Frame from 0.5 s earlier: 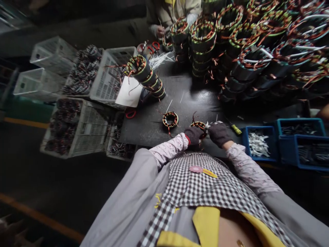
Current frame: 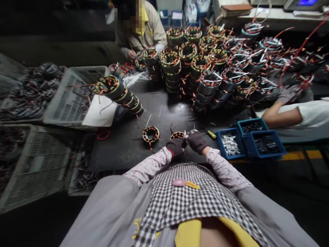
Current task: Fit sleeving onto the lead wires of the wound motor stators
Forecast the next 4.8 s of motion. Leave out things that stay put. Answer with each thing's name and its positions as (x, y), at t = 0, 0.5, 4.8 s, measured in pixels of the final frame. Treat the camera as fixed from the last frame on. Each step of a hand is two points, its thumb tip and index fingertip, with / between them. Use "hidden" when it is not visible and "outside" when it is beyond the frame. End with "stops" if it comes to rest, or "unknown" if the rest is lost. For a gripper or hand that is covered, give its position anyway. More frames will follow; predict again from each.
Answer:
copper-wound motor stator: (178, 139) (180, 141) (148, 133)
right hand: (186, 140)/(184, 141) (191, 133)/(190, 132) (183, 141)/(182, 138)

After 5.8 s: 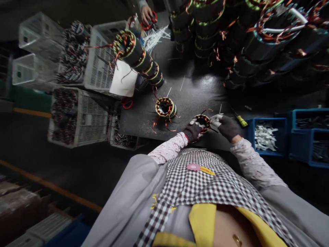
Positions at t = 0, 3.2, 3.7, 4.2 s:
copper-wound motor stator: (202, 124) outside outside outside
left hand: (203, 135)/(204, 127) (283, 105)/(300, 91) (319, 72)/(325, 55) (299, 85)/(300, 79)

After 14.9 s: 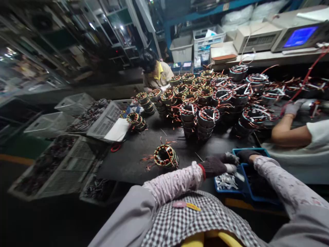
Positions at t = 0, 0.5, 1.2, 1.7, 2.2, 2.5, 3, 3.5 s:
white sleeving piece: (239, 176) (230, 178) (206, 166) (165, 152) (163, 161) (165, 161) (161, 159) (161, 159)
bunch of thin black sleeves: hidden hidden (206, 152) (183, 162) (178, 169) (175, 169) (174, 168) (173, 167)
left hand: (239, 175)/(238, 169) (234, 182)/(237, 177) (211, 159)/(208, 154) (161, 146)/(161, 145) (162, 154)/(161, 152) (163, 154)/(163, 153) (159, 153)/(161, 152) (160, 153)/(161, 153)

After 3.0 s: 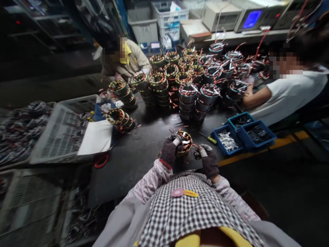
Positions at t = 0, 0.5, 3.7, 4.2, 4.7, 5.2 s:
left hand: (184, 137)/(180, 138) (185, 137)/(181, 138) (187, 139)/(183, 137) (188, 139)/(183, 137) (200, 141)/(193, 138) (188, 138)/(181, 134)
right hand: (198, 146)/(198, 146) (198, 146)/(197, 146) (201, 147)/(201, 147) (193, 148)/(192, 147) (202, 141)/(201, 140) (198, 142)/(198, 141)

